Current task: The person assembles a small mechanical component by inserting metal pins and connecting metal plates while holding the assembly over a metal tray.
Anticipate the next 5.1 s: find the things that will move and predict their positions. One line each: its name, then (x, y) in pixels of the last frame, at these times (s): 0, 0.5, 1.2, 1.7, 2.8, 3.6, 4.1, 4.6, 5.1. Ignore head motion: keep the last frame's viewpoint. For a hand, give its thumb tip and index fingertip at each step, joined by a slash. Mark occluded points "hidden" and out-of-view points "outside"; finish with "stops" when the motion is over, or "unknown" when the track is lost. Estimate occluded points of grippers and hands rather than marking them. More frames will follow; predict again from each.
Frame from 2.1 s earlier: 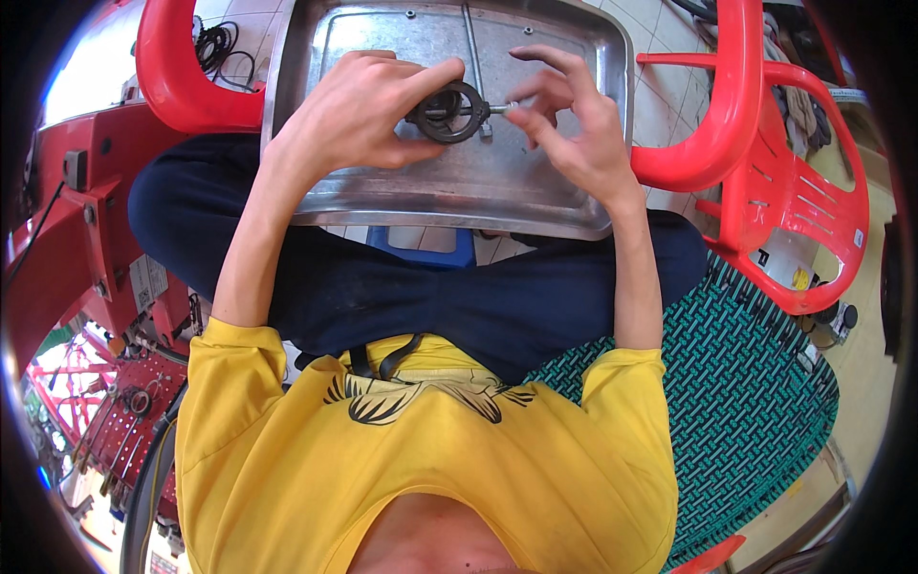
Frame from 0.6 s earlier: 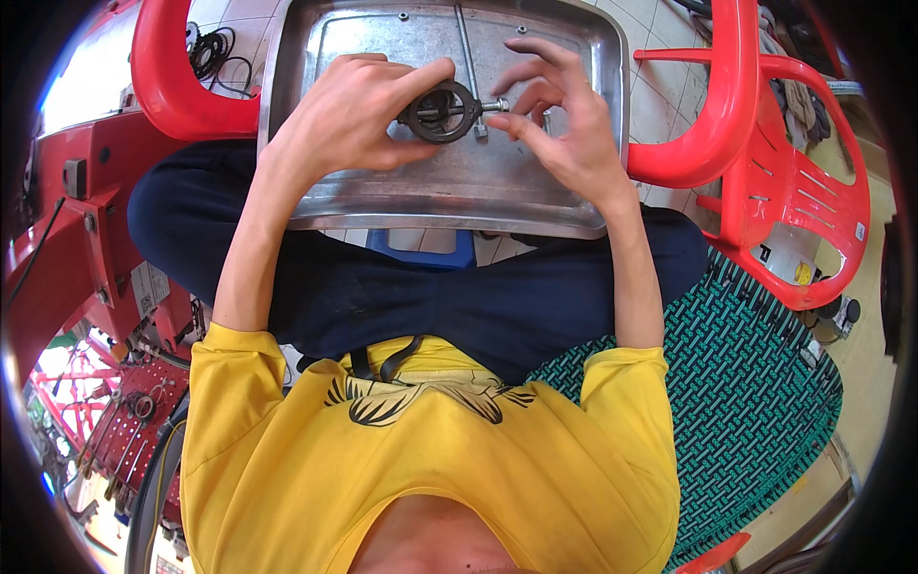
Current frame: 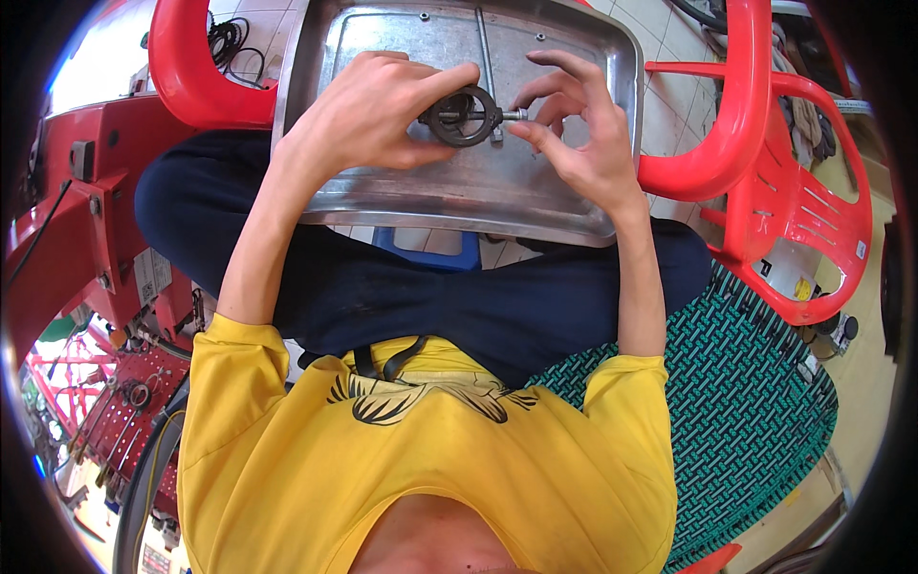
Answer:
metal ring frame with sprocket: (460, 115) (462, 116) (463, 114) (466, 119) (467, 115) (463, 94) (463, 94) (463, 104) (462, 107)
short silver hex bolt: (511, 115) (513, 115) (510, 118) (509, 121) (508, 117) (509, 98) (509, 93) (508, 107) (509, 113)
left hand: (440, 139)/(467, 82) (439, 139)/(471, 82) (437, 142)/(473, 82) (438, 143)/(472, 87) (442, 142)/(474, 78) (465, 128)/(476, 61) (421, 65)/(404, 100) (417, 119)/(422, 61) (421, 108)/(407, 113)
right hand: (511, 125)/(533, 55) (509, 130)/(531, 60) (511, 124)/(526, 68) (510, 124)/(519, 78) (511, 121)/(512, 83) (513, 104)/(509, 91) (513, 103)/(508, 92) (510, 119)/(503, 107) (512, 126)/(503, 110)

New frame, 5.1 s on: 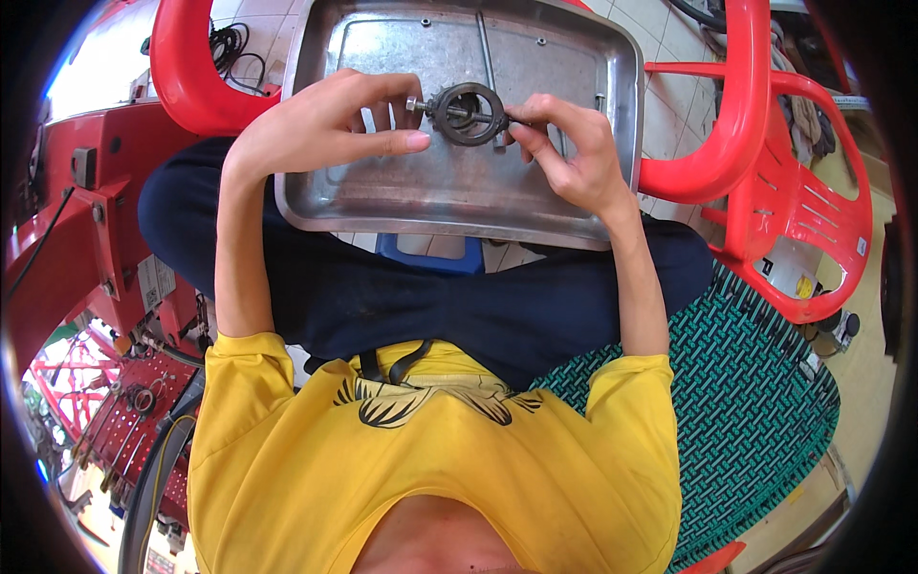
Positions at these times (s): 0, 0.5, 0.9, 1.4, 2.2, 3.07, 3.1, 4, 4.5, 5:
metal ring frame with sprocket: (465, 113) (462, 123) (464, 120) (463, 120) (467, 100) stops
short silver hex bolt: (511, 119) (507, 126) (510, 122) (507, 123) (515, 100) stops
short silver hex bolt: (420, 106) (427, 124) (427, 120) (424, 119) (426, 96) (426, 91) (426, 91) (421, 96) (436, 90) (429, 89)
left hand: (424, 115)/(410, 119) (429, 126)/(391, 150) (427, 120)/(397, 146) (425, 131)/(404, 139) (423, 112)/(414, 88) (429, 104)/(427, 71) (430, 106)/(429, 72) (433, 113)/(415, 87) (432, 98)/(420, 100) (424, 104)/(419, 80)
right hand: (514, 131)/(505, 116) (511, 137)/(501, 121) (509, 130)/(508, 113) (506, 122)/(514, 125) (524, 96)/(521, 111) (513, 100)/(518, 108) (514, 98)/(518, 109) (510, 100)/(519, 108) (512, 91)/(516, 109) (517, 90)/(531, 133)

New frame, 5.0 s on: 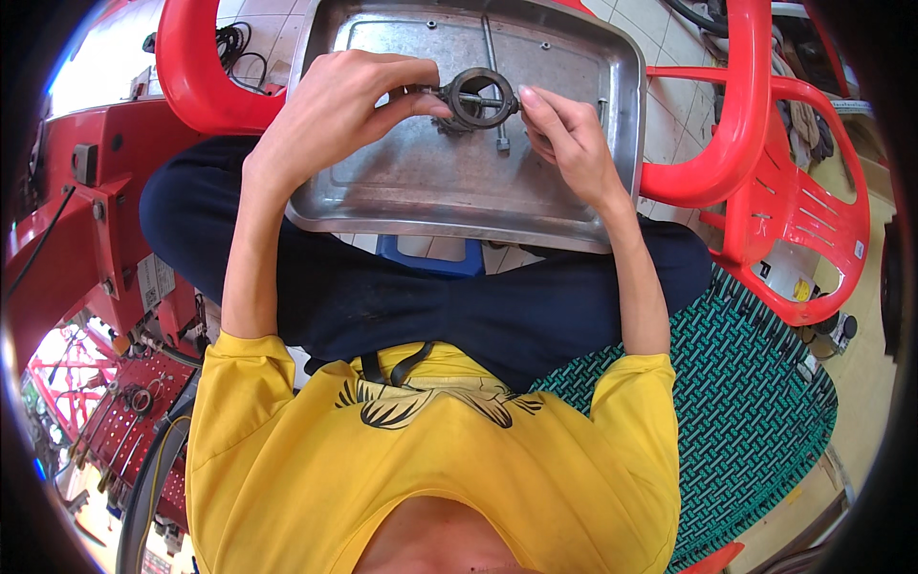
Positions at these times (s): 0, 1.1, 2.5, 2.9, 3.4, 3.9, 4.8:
metal ring frame with sprocket: (475, 100) (476, 101) (453, 92) (454, 91) (427, 47) (422, 37) (384, 7)
short silver hex bolt: (519, 103) (520, 101) (501, 94) (501, 104) (461, 36) outside hidden
short silver hex bolt: (436, 92) (433, 96) (411, 75) hidden hidden hidden hidden
long steel bolt: (495, 82) (495, 82) (495, 82) (495, 82) (495, 82) (491, 79) (532, 53)
left hand: (431, 107)/(426, 83) (431, 116)/(428, 87) (399, 100)/(413, 60) (457, 129)/(479, 51) (411, 10)/outside outside/(401, 1) outside
right hand: (523, 95)/(535, 138) (523, 85)/(534, 134) (550, 82)/(555, 69) (544, 81)/(553, 77) (497, 95)/(529, 94) (481, 99)/(507, 100) (570, 76)/(580, 80)

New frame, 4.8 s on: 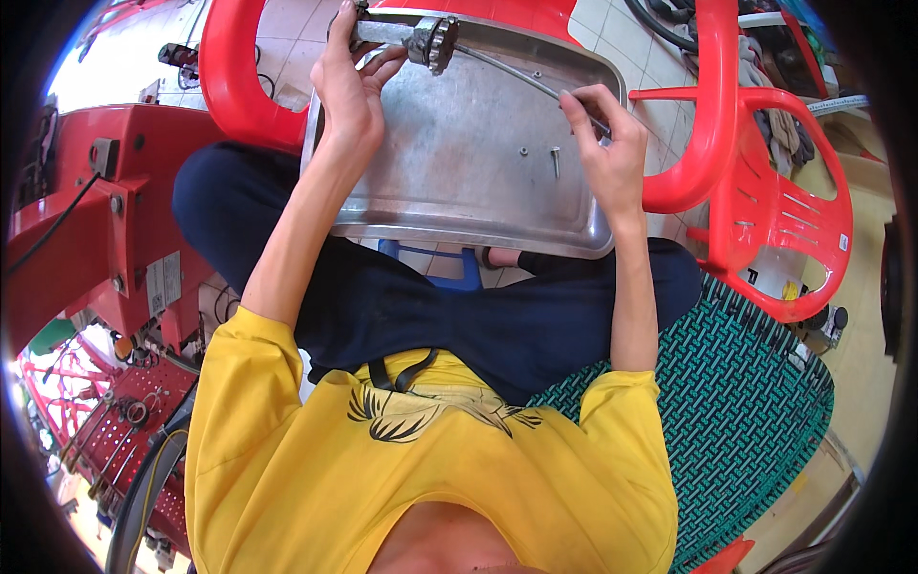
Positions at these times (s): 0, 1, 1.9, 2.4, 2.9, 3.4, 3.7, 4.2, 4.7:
metal ring frame with sprocket: (402, 37) (419, 52) (449, 44) (455, 64) (447, 94) (445, 99) (442, 99) (445, 94) (442, 92)
short silver hex bolt: hidden hidden hidden (447, 15) (438, 85) (443, 84) (439, 86) (440, 77) (432, 65)
long steel bolt: (531, 82) (522, 100) (532, 102) (544, 120) (538, 112) (536, 113) (532, 112) (532, 106) (533, 105)
left hand: (340, 16)/(362, 20) (361, 5)/outside (410, 14)/outside (489, 91)/(499, 14) (518, 149)/(532, 77) (524, 144)/(532, 82) (522, 144)/(530, 85) (525, 145)/(515, 80) (525, 140)/(511, 75)
right hand: (562, 101)/(570, 105) (536, 110)/(542, 113) (532, 111)/(536, 116) (536, 117)/(535, 117) (528, 114)/(525, 119) (525, 109)/(521, 105) stops

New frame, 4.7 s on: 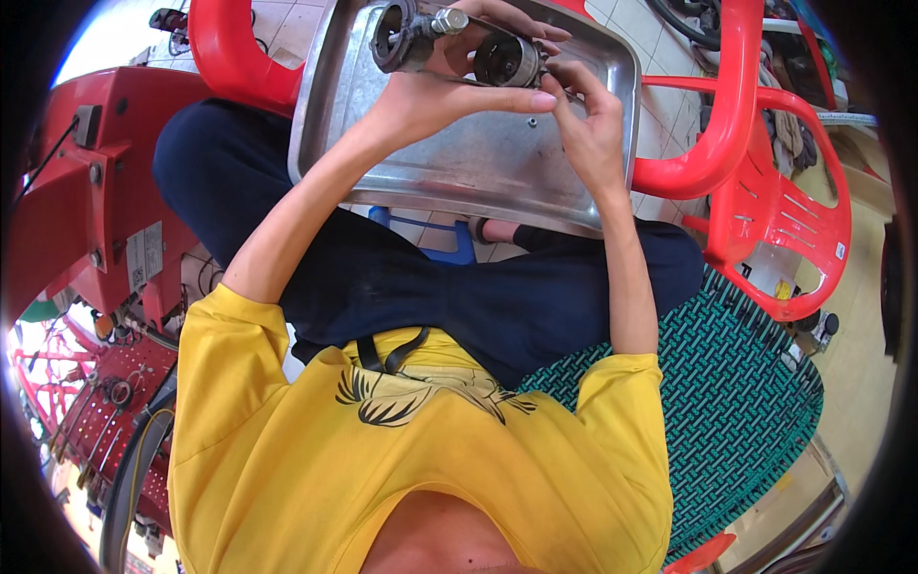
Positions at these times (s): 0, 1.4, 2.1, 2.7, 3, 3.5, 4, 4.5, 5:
metal ring frame with sprocket: (456, 50) (474, 60) (465, 47) (457, 47) (453, 44) (455, 46) (458, 51) (454, 53) (447, 48)
short silver hex bolt: (448, 22) (507, 50) (498, 17) (473, 10) (468, 4) (480, 8) (489, 20) (475, 21) (474, 14)
short silver hex bolt: hidden (394, 53) (379, 47) (367, 51) (362, 51) (368, 51) (370, 54) (360, 58) (355, 55)
long steel bolt: (552, 73) (561, 100) (555, 84) (561, 76) (553, 66) (557, 67) hidden hidden hidden
left hand: (543, 109)/(533, 40) (542, 123)/(542, 59) (544, 108)/(531, 31) (546, 105)/(531, 31) (546, 107)/(524, 32) (548, 109)/(524, 34) (548, 108)/(523, 31) (547, 111)/(520, 31) (546, 107)/(515, 26)

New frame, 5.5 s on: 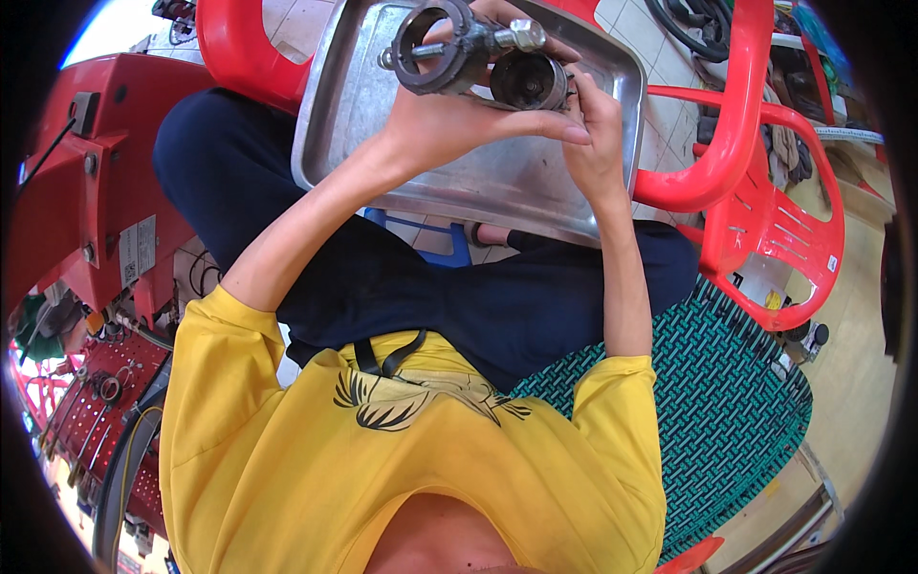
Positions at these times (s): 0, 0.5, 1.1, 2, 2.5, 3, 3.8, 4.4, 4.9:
metal ring frame with sprocket: (476, 63) (477, 68) (484, 80) (454, 24) (484, 30) (492, 49) (484, 54) (482, 41) (468, 36)
short silver hex bolt: (519, 34) (523, 42) (540, 67) hidden hidden (452, 4) (452, 21) outside outside
short silver hex bolt: (389, 59) (386, 63) (392, 74) (377, 24) (404, 33) hidden hidden hidden hidden
long steel bolt: hidden hidden hidden (556, 94) (576, 106) (590, 103) (591, 105) (578, 90) (570, 90)
left hand: (567, 135)/(548, 52) (573, 134)/(547, 54) (563, 153)/(542, 61) (543, 39)/(518, 34) (542, 68)/(533, 40) (551, 126)/(563, 36) (554, 122)/(557, 46) (566, 112)/(581, 30) (539, 116)/(504, 53)
right hand: (551, 80)/(543, 71) (552, 92)/(545, 82) (548, 96)/(548, 86) (536, 94)/(556, 82) (550, 94)/(570, 85) (568, 97)/(578, 95) (566, 88)/(575, 85) (588, 94)/(599, 97) (570, 101)/(584, 95)

